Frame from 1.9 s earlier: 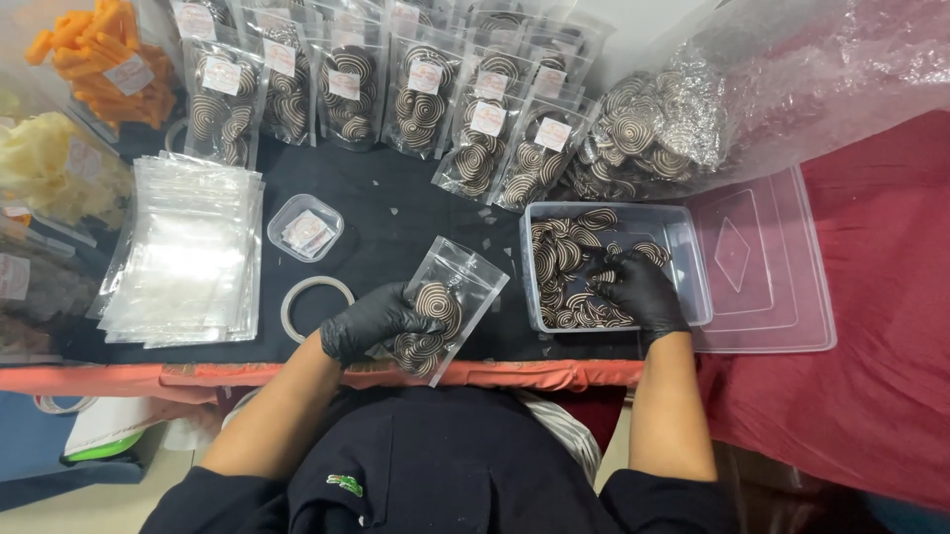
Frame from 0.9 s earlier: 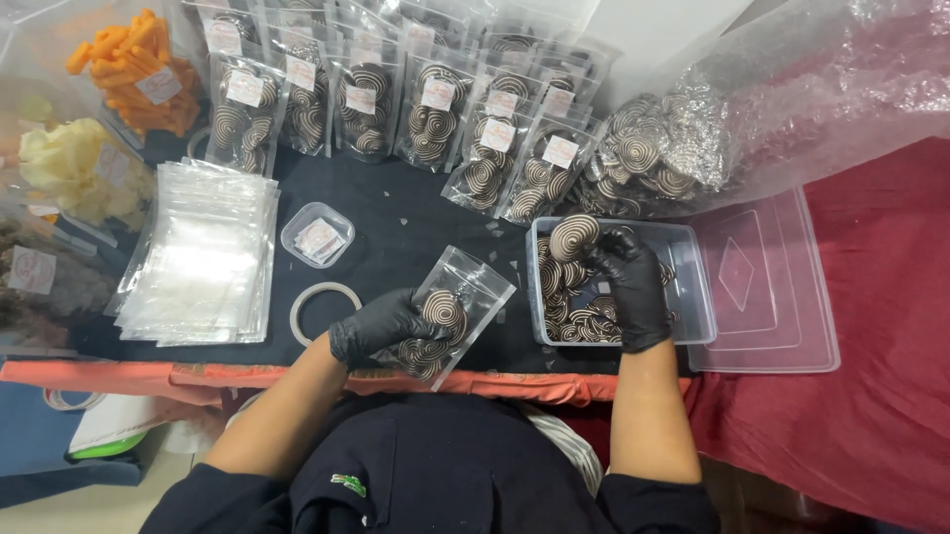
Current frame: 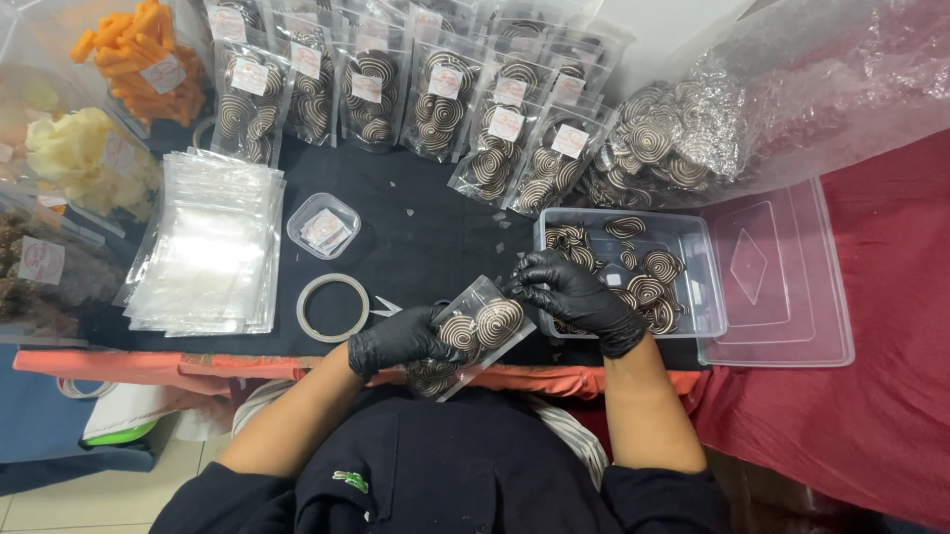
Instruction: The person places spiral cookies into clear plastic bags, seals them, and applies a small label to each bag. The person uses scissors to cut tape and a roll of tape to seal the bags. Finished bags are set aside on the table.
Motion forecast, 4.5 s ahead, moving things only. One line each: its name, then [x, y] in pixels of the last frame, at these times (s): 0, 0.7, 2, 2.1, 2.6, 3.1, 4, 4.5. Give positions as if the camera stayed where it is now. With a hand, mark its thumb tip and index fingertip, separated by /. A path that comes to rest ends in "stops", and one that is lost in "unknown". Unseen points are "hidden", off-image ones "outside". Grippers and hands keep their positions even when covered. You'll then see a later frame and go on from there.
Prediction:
clear zip bag of spiral cookies: [469, 338] [465, 333] [460, 314] [463, 315] [471, 334] [461, 331] [454, 349] [459, 318]
large round spiral cookie: [499, 320] [483, 318] [482, 297] [485, 300] [490, 320] [481, 313] [472, 336] [475, 299]
left hand: [471, 363]/[476, 333] [470, 307]/[491, 320] [468, 341]/[470, 301] [470, 338]/[472, 297] [475, 358]/[488, 317] [476, 344]/[475, 320] [474, 341]/[464, 321] [475, 273]/[481, 273]
right hand: [508, 295]/[506, 295] [498, 297]/[496, 289] [631, 258]/[625, 256] [628, 251]/[627, 246] [487, 290]/[490, 273] [491, 295]/[495, 275] [478, 320]/[482, 315] [483, 275]/[487, 269]

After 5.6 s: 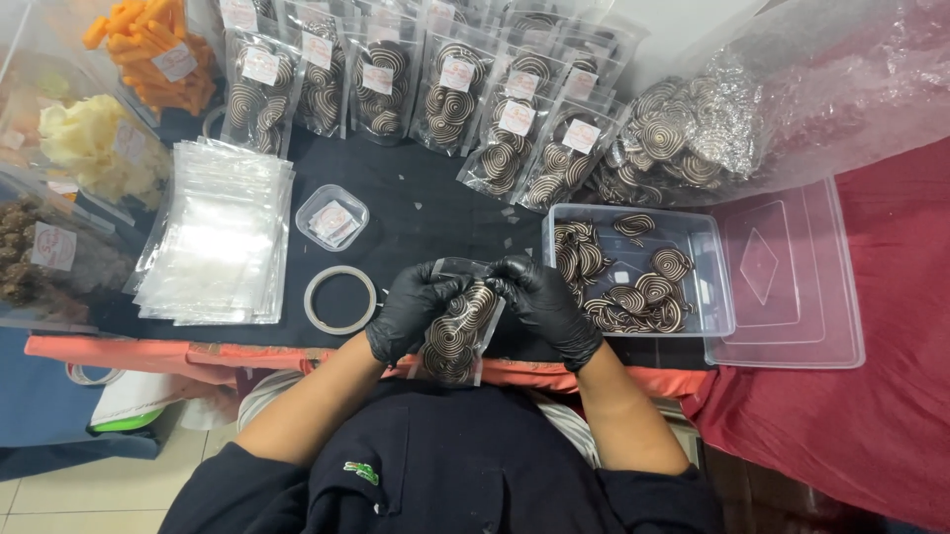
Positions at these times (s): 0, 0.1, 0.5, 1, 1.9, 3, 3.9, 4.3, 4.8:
clear zip bag of spiral cookies: [459, 323] [456, 327] [451, 327] [456, 326] [466, 299] stops
large round spiral cookie: [473, 306] [473, 309] [467, 307] [468, 308] [486, 284] stops
left hand: [478, 279]/[479, 269] [482, 285]/[480, 274] [479, 279]/[478, 267] [491, 290]/[490, 274] [473, 322]/[473, 284] stops
right hand: [491, 282]/[488, 276] [492, 278]/[488, 270] [487, 274]/[493, 254] [493, 283]/[493, 277] [617, 257]/[620, 246] [615, 257]/[618, 236] [621, 276]/[620, 265] [600, 293]/[602, 277] [587, 316]/[584, 289]

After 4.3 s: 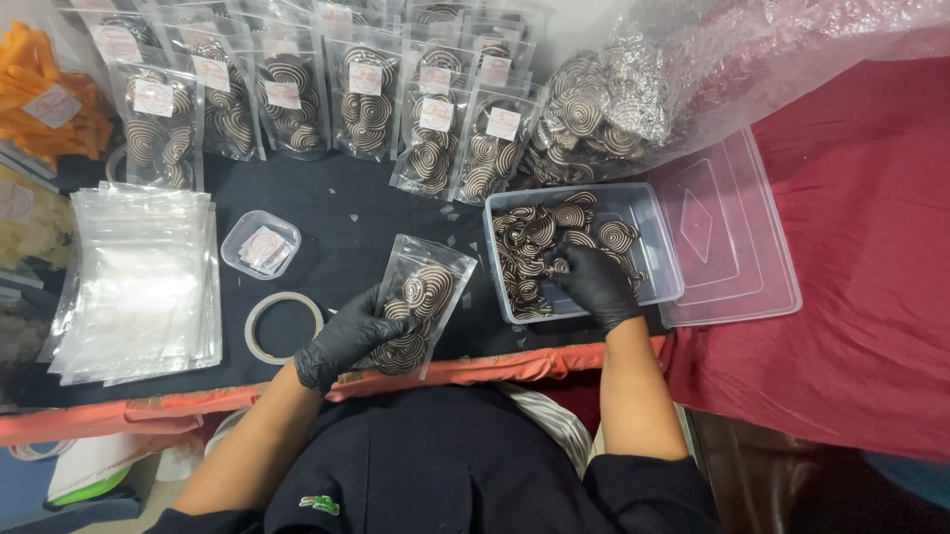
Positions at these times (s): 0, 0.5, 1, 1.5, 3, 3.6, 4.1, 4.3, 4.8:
clear zip bag of spiral cookies: [416, 306] [416, 305] [421, 312] [421, 315] [417, 344] [401, 346] stops
large round spiral cookie: [432, 286] [432, 287] [440, 294] [439, 297] [437, 325] [420, 329] [421, 336] [421, 345] [418, 336]
small spiral cookie piece: hidden hidden hidden [543, 289] [418, 307] [399, 307] [398, 317] stops
left hand: [420, 329]/[416, 295] [422, 329]/[419, 294] [430, 334]/[423, 307] [428, 335]/[424, 309] [435, 349]/[439, 331] [429, 340]/[433, 321] [434, 339]/[437, 319] [431, 338]/[431, 321] [423, 326]/[420, 308]
right hand: [546, 279]/[547, 263] [537, 304]/[531, 277] [533, 302]/[526, 280] [533, 306]/[528, 294] [432, 289]/[427, 284] [420, 308]/[418, 285] [421, 301]/[417, 276] [415, 326]/[409, 305] [422, 319]/[424, 293]

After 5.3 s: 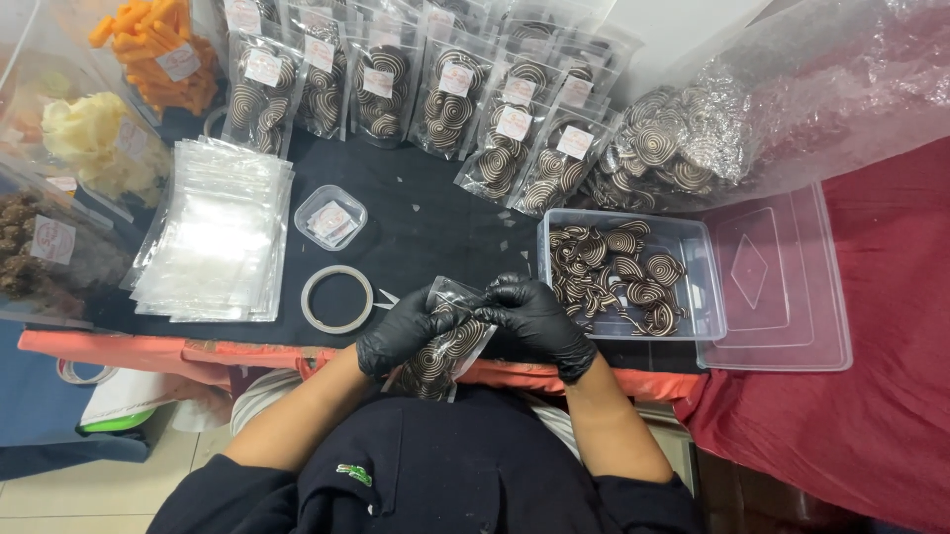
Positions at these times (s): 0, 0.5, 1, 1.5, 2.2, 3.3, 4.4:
clear zip bag of spiral cookies: [444, 340] [449, 308] [453, 302] [456, 304] [455, 317] [459, 299] [455, 296]
large round spiral cookie: [465, 332] [466, 299] [468, 292] [471, 294] [472, 306] [475, 283] [471, 279]
left hand: [469, 317]/[468, 299] [476, 273]/[467, 267] [482, 270]/[480, 254] [479, 282]/[472, 252] [469, 278]/[471, 267] [456, 255]/[457, 252] [472, 254]/[471, 242]
right hand: [472, 317]/[475, 309] [479, 270]/[476, 264] [494, 263]/[494, 258] [491, 268]/[492, 266] [485, 277]/[485, 276] [499, 259]/[495, 252] [491, 252]/[490, 249]

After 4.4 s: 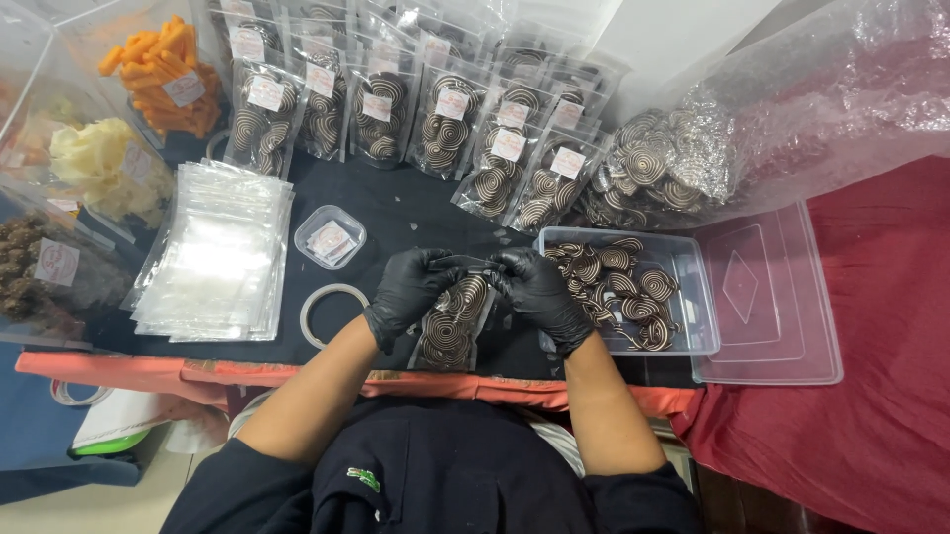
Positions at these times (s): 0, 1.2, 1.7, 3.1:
clear zip bag of spiral cookies: [454, 313] [486, 300] [493, 256] [493, 256]
left hand: [471, 272]/[469, 260] [477, 338]/[483, 303] [339, 248]/[326, 240] [395, 288]/[401, 276]
right hand: [489, 270]/[488, 266] [460, 250]/[454, 243] [399, 263]/[395, 262] [395, 284]/[388, 259]

